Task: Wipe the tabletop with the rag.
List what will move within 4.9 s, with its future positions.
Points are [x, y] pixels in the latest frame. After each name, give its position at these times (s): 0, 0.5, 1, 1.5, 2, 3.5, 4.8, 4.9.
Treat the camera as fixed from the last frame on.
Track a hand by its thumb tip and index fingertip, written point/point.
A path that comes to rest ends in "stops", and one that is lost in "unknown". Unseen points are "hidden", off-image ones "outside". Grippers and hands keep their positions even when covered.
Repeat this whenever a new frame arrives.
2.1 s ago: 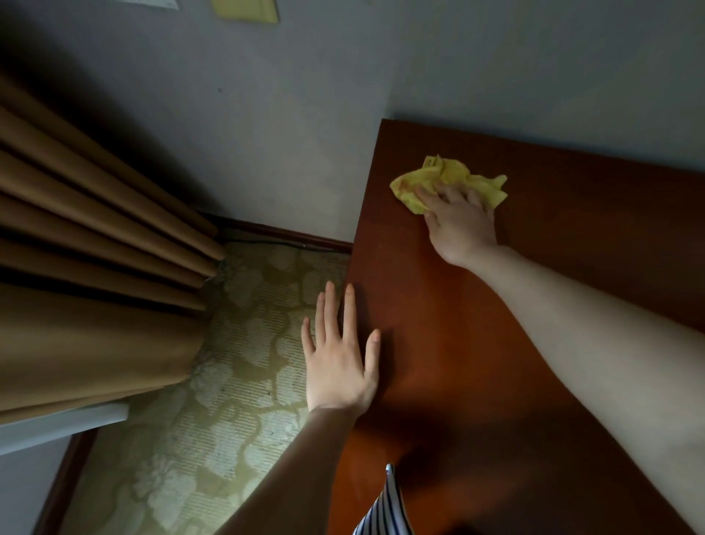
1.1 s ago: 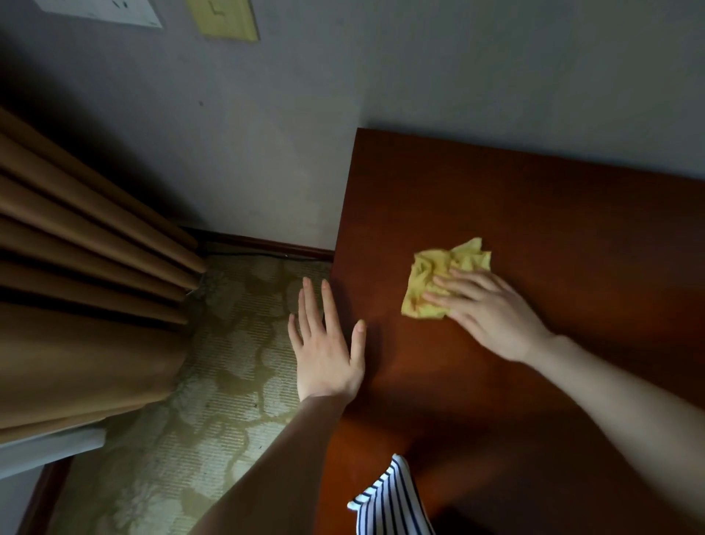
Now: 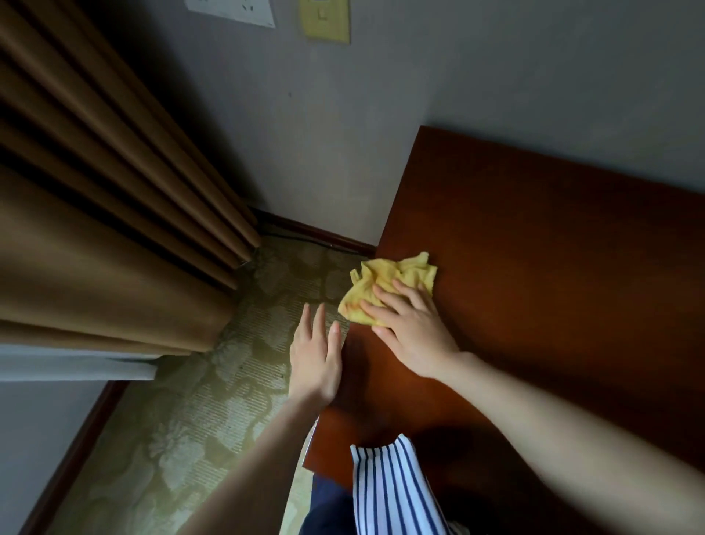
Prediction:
yellow rag: [387, 287] [455, 349] [535, 246] [490, 148] [447, 174] [473, 203] [463, 232] [469, 249]
left hand: [333, 322]/[321, 302] [382, 302]/[371, 272] [417, 247]/[406, 215] [419, 229]/[406, 199] stops
right hand: [373, 323]/[360, 298] [456, 396]/[439, 370] [517, 271]/[511, 250] [470, 159]/[470, 148] [430, 192]/[422, 176] [450, 223]/[447, 200] [445, 254]/[438, 231] [452, 273]/[443, 249]

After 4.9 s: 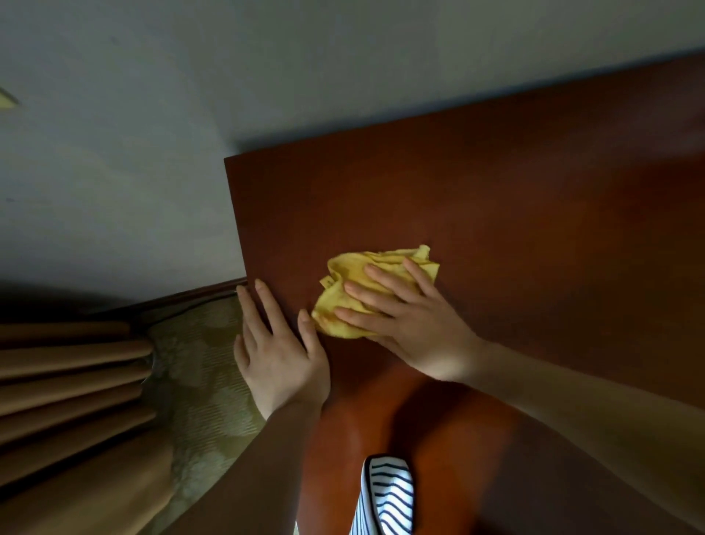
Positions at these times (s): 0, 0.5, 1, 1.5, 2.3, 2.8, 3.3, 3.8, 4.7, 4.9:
yellow rag: [371, 290] [497, 191] [397, 130] [285, 214] [452, 347] [552, 215] [563, 121] [476, 223] outside outside
left hand: [303, 313]/[259, 281] [304, 313]/[259, 281] [305, 313]/[260, 282] [302, 314]/[259, 283] [310, 318]/[274, 283] [385, 296]/[358, 265] [463, 282]/[435, 251] [472, 346]/[440, 300] outside/[461, 505] outside/[420, 520]
right hand: [369, 331]/[343, 306] [479, 221]/[468, 190] [366, 153]/[362, 121] [274, 253]/[251, 229] [442, 390]/[416, 356] [540, 250]/[520, 219] [530, 136]/[526, 110] [459, 260]/[437, 231] outside outside

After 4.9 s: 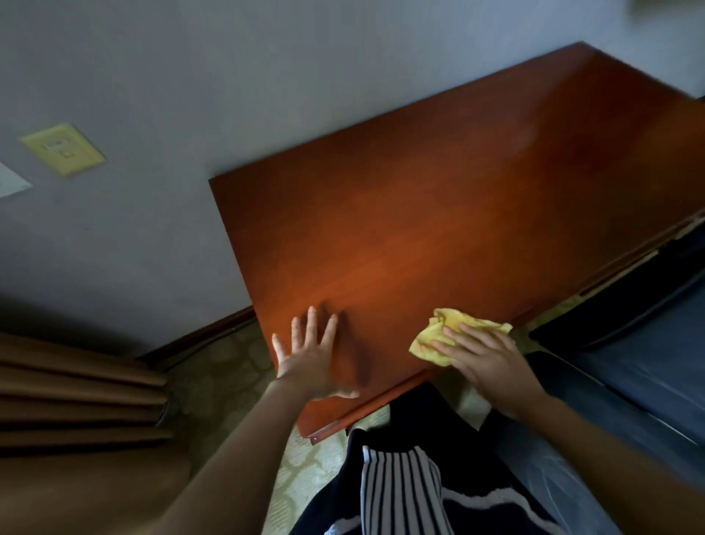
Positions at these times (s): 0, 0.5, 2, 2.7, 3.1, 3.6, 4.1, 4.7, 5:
yellow rag: [454, 335] [507, 285] [322, 281] [283, 310] [360, 358] [510, 294] [512, 219] [415, 222] [440, 280]
left hand: [359, 396]/[333, 311] [320, 435]/[294, 339] [272, 380]/[258, 344] [243, 388]/[225, 353] [305, 340]/[284, 306] [393, 305]/[370, 271] [397, 285]/[387, 257] [378, 276]/[370, 242] [385, 277]/[361, 241]
right hand: [458, 360]/[438, 344] [480, 288]/[480, 270] [333, 295]/[307, 293] [289, 341]/[270, 336] [379, 385]/[361, 387] [505, 311]/[488, 304] [499, 236]/[490, 223] [405, 251]/[391, 234] [460, 312]/[431, 299]

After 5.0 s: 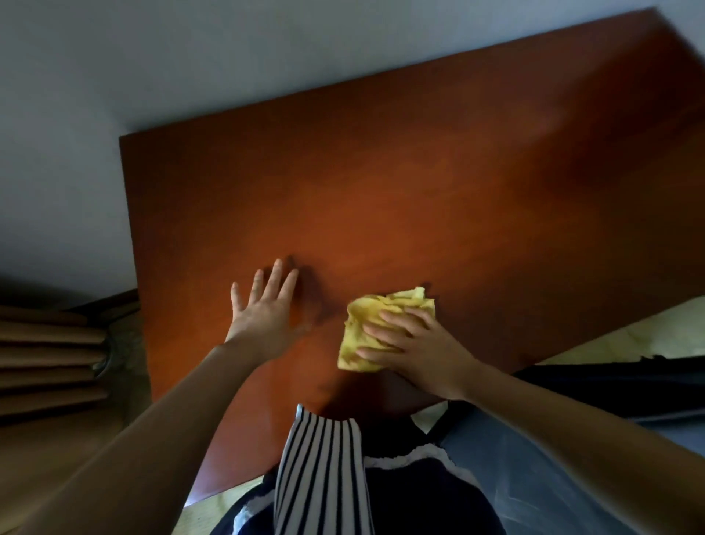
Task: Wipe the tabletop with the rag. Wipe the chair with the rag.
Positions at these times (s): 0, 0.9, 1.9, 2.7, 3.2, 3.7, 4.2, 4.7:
yellow rag: [382, 327] [362, 146] [326, 296] [275, 155] [227, 212] [182, 354] [95, 403] outside
left hand: [314, 318]/[293, 263] [299, 300]/[270, 224] [271, 337]/[231, 254] [244, 337]/[207, 259] [179, 296]/[168, 263] [129, 369]/[143, 328] [88, 349]/[108, 352] outside
right hand: [397, 370]/[365, 351] [353, 165]/[337, 151] [328, 332]/[310, 322] [275, 174]/[259, 166] [215, 240]/[202, 224] [151, 379]/[151, 357] [106, 374]/[79, 353] outside

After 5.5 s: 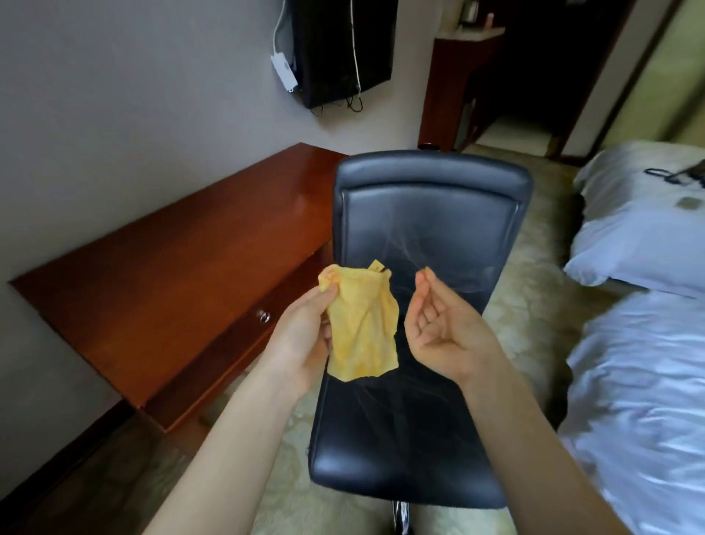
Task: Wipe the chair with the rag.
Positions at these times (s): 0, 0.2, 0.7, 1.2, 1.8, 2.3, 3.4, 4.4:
yellow rag: [360, 321] [379, 334] [432, 378] [515, 381] [428, 361] [385, 363] [449, 422] [448, 408]
left hand: [335, 285]/[357, 284] [357, 291]/[377, 291] [423, 342]/[437, 339] [450, 384]/[452, 372] [351, 426]/[351, 416] [347, 432]/[335, 415] [402, 473]/[376, 459] [407, 479]/[386, 459]
right hand: [421, 271]/[410, 270] [456, 290]/[431, 294] [432, 365]/[439, 329] [502, 358]/[510, 366] [418, 351]/[426, 355] [376, 356]/[389, 360] [438, 430]/[433, 418] [434, 416]/[424, 399]

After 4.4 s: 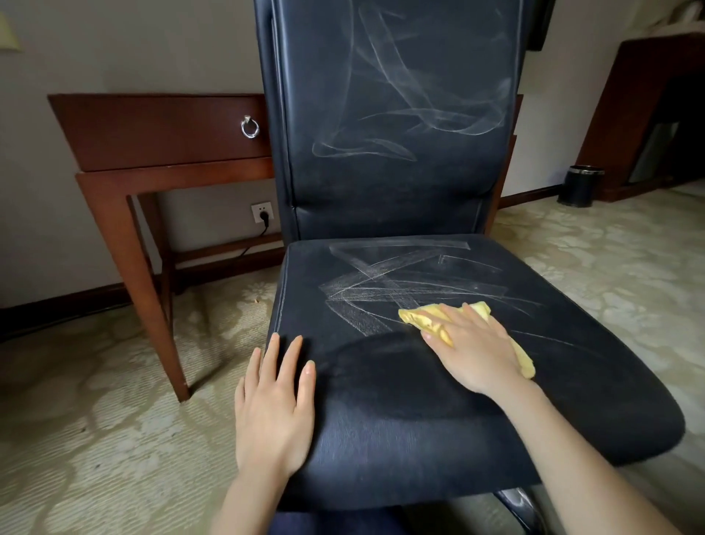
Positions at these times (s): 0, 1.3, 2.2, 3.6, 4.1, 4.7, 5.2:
yellow rag: [463, 333] [450, 318] [294, 266] [395, 346] [312, 340] [542, 397] [538, 336]
left hand: [305, 361]/[296, 330] [280, 363]/[279, 337] [268, 313]/[268, 295] [264, 357]/[270, 326] [247, 352]/[256, 332] [259, 355]/[262, 343] [263, 353]/[267, 336]
right hand: [425, 329]/[423, 307] [416, 319]/[418, 297] [283, 281]/[273, 278] [367, 350]/[359, 318] [264, 359]/[259, 329] [508, 398]/[511, 364] [495, 325]/[506, 306]

